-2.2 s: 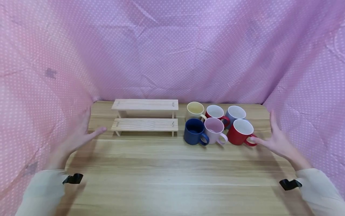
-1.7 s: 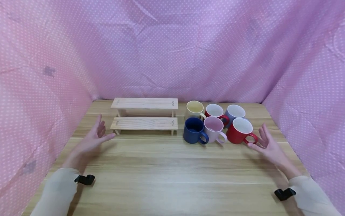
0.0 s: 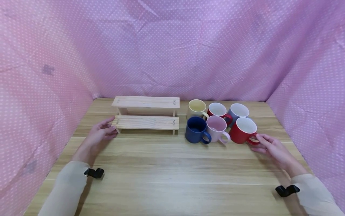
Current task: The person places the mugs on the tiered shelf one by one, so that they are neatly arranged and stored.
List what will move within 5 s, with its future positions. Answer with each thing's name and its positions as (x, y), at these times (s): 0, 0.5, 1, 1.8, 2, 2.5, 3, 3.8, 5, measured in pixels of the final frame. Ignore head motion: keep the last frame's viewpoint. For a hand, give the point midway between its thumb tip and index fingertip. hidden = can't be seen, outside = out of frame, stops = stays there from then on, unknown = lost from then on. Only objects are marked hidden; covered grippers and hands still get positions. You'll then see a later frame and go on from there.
large red mug with white interior: (243, 130) (243, 130) (244, 130) (252, 121) (252, 116) (233, 109) (192, 104) (137, 91) (117, 93)
right hand: (256, 139) (255, 139) (255, 139) (268, 129) (271, 126) (249, 116) (207, 107) (145, 92) (122, 93)

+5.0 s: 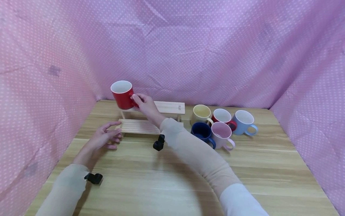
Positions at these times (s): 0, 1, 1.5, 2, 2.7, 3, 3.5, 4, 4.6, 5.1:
right hand: (129, 95) (131, 98) (137, 102) (157, 107) (226, 114) (234, 130) (231, 139) (229, 142) stops

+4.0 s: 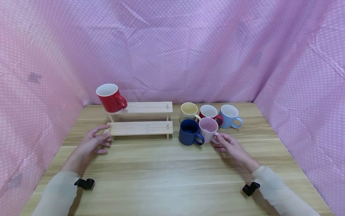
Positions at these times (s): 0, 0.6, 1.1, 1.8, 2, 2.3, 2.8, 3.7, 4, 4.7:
pink mug: (208, 130) (208, 129) (208, 130) (208, 130) (208, 130) (210, 128) (213, 116) (197, 114) (183, 106) (147, 97)
right hand: (215, 136) (216, 137) (216, 137) (215, 135) (216, 135) (219, 133) (228, 125) (210, 118) (194, 109) (155, 97)

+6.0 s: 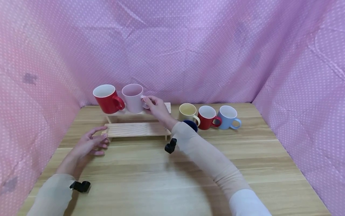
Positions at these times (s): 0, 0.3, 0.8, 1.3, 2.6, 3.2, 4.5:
navy blue mug: (191, 125) (191, 125) (191, 125) (191, 125) (191, 125) (191, 125) (186, 134)
right hand: (140, 97) (140, 98) (141, 98) (148, 102) (197, 124) (199, 138) (197, 140)

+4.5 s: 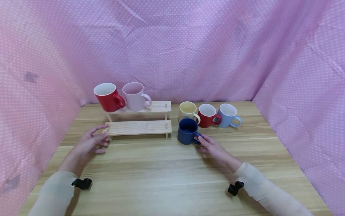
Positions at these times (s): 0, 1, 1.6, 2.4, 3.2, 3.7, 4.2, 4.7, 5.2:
navy blue mug: (188, 131) (187, 131) (186, 132) (181, 109) (166, 95) (162, 94) (161, 95) stops
right hand: (197, 138) (196, 138) (194, 140) (189, 117) (174, 102) (169, 99) (167, 99) stops

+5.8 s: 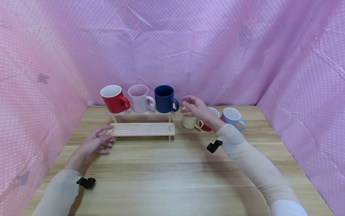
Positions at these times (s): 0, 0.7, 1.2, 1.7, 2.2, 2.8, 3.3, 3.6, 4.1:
right hand: (181, 101) (225, 97) (243, 113) (239, 122) (239, 127) stops

